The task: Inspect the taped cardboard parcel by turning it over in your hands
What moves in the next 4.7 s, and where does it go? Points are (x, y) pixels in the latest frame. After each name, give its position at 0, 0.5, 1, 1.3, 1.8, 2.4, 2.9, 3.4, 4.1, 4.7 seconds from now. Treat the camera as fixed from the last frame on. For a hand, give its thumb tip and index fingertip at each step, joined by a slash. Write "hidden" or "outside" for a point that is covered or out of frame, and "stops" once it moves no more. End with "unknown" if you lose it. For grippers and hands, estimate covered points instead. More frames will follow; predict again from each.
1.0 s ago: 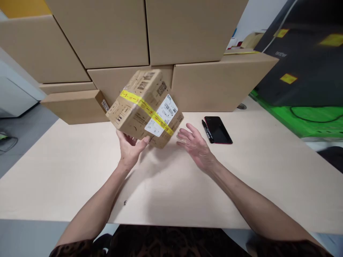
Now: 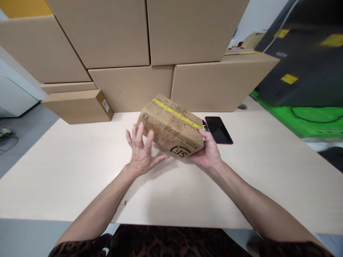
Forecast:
cardboard parcel with yellow tape: (171, 127) (170, 125) (178, 119) (180, 126) (179, 131) (178, 144) (169, 128) (177, 127) (151, 121) (165, 136)
left hand: (168, 156)/(153, 132) (155, 143)/(139, 120) (159, 152)/(151, 126) (155, 145)/(149, 124) (158, 145)/(154, 127) (139, 138)/(142, 119) (140, 129)/(132, 123) (155, 140)/(149, 126) (141, 130)/(143, 128) (152, 136)/(155, 133)
right hand: (196, 129)/(189, 128) (199, 127)/(188, 127) (205, 124)/(197, 123) (202, 129)/(199, 119) (199, 133)/(198, 115) (199, 141)/(192, 127) (202, 127)/(196, 121) (190, 137)/(186, 127) (181, 151)/(179, 124) (186, 143)/(180, 125)

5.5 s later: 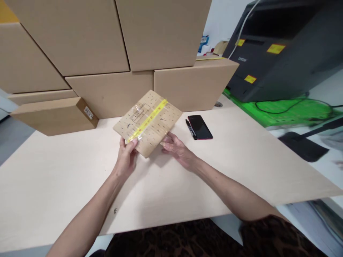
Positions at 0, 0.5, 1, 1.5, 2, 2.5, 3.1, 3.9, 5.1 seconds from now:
cardboard parcel with yellow tape: (147, 123) (148, 132) (147, 133) (147, 133) (150, 133) (149, 133) (147, 133) (151, 136) (142, 138)
black marker pen: (191, 129) (189, 127) (189, 128) (205, 118) (202, 117) (187, 124) (166, 122) (184, 163) (182, 167)
smartphone with red case: (200, 127) (200, 127) (200, 127) (200, 127) (200, 127) (200, 127) (200, 127) (200, 127) (191, 124)
left hand: (139, 138)/(133, 132) (133, 133)/(134, 135) (134, 132)/(134, 136) (134, 133)/(134, 136) (135, 135)/(135, 135) (135, 134)/(136, 134) (135, 135)/(136, 135) (133, 131)/(138, 137) (127, 140)/(112, 126)
right hand: (163, 142)/(163, 132) (192, 133)/(194, 132) (187, 127)/(185, 127) (201, 114)/(209, 117) (210, 111)/(202, 114) (176, 120)/(179, 120) (156, 120)/(166, 127) (190, 158)/(181, 162) (197, 118)/(200, 122)

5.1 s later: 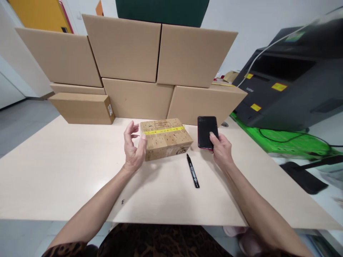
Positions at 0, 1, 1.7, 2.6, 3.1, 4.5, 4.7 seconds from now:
cardboard parcel with yellow tape: (166, 138) (166, 138) (166, 138) (166, 138) (166, 138) (163, 129) (171, 127)
smartphone with red case: (207, 132) (174, 138) (179, 136) (202, 138) (203, 138) (209, 133) (209, 133)
left hand: (145, 137)/(134, 123) (173, 155)/(175, 140) (172, 153)/(171, 135) (164, 150)/(165, 135) (164, 150)/(165, 136) (149, 133)/(142, 124) (152, 139)/(142, 121)
right hand: (207, 131)/(208, 135) (177, 145)/(178, 137) (183, 141)/(185, 135) (204, 135)/(209, 138) (204, 144)/(209, 142) (187, 132)/(180, 127) (190, 134)/(188, 128)

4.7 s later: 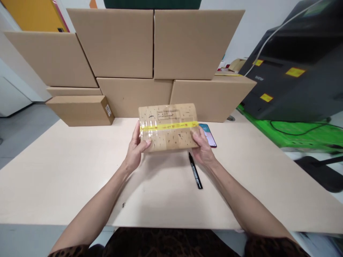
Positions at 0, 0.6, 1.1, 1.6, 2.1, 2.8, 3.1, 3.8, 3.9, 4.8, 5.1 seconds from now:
cardboard parcel with yellow tape: (169, 128) (178, 136) (180, 130) (174, 137) (169, 129) (182, 129) (176, 135) (178, 138) (179, 138) (176, 126) (173, 128)
left hand: (151, 139)/(141, 120) (154, 145)/(148, 126) (151, 151)/(140, 121) (128, 127)/(145, 124) (130, 127)/(136, 127) (149, 146)/(147, 126) (154, 150)/(154, 131) (161, 160)/(149, 133) (158, 155)/(154, 139) (151, 140)/(146, 123) (149, 139)/(150, 130)
right hand: (192, 133)/(190, 125) (189, 143)/(186, 124) (212, 147)/(191, 132) (183, 153)/(190, 134) (176, 153)/(181, 142) (192, 138)/(186, 127) (188, 146)/(186, 125) (210, 123)/(194, 126) (205, 123)/(193, 129) (195, 137)/(194, 127) (189, 147)/(192, 122)

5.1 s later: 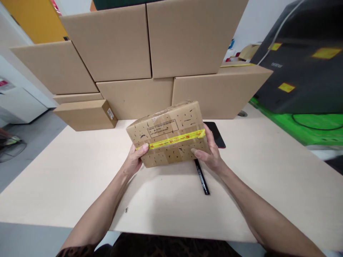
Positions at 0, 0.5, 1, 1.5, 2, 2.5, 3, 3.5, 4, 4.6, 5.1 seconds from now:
cardboard parcel with yellow tape: (169, 135) (175, 133) (163, 138) (165, 140) (166, 142) (169, 144) (167, 142) (167, 144) (168, 144) (169, 134) (171, 135)
left hand: (149, 143)/(152, 132) (150, 149)/(152, 131) (146, 139)/(146, 130) (148, 139)/(145, 131) (153, 141)/(143, 129) (155, 144)/(145, 130) (153, 139)/(145, 130) (155, 141)/(145, 130) (156, 142)/(145, 130) (144, 141)/(146, 129) (147, 140)/(141, 124)
right hand: (192, 150)/(195, 122) (190, 150)/(197, 119) (206, 137)/(188, 124) (197, 137)/(188, 126) (188, 138)/(186, 129) (183, 148)/(183, 133) (198, 131)/(183, 127) (193, 134)/(184, 129) (185, 138)/(184, 131) (182, 153)/(192, 121) unknown

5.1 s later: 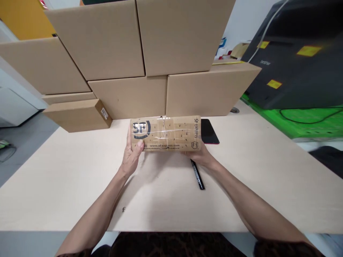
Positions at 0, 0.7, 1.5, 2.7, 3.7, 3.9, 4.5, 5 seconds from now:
cardboard parcel with yellow tape: (166, 133) (170, 125) (162, 133) (173, 124) (166, 144) (161, 147) stops
left hand: (141, 139)/(135, 123) (154, 154)/(141, 128) (161, 161)/(129, 138) (148, 151)/(147, 132) (137, 160)/(144, 139) (138, 148)/(141, 132) (143, 143)/(135, 130) (146, 150)/(130, 125)

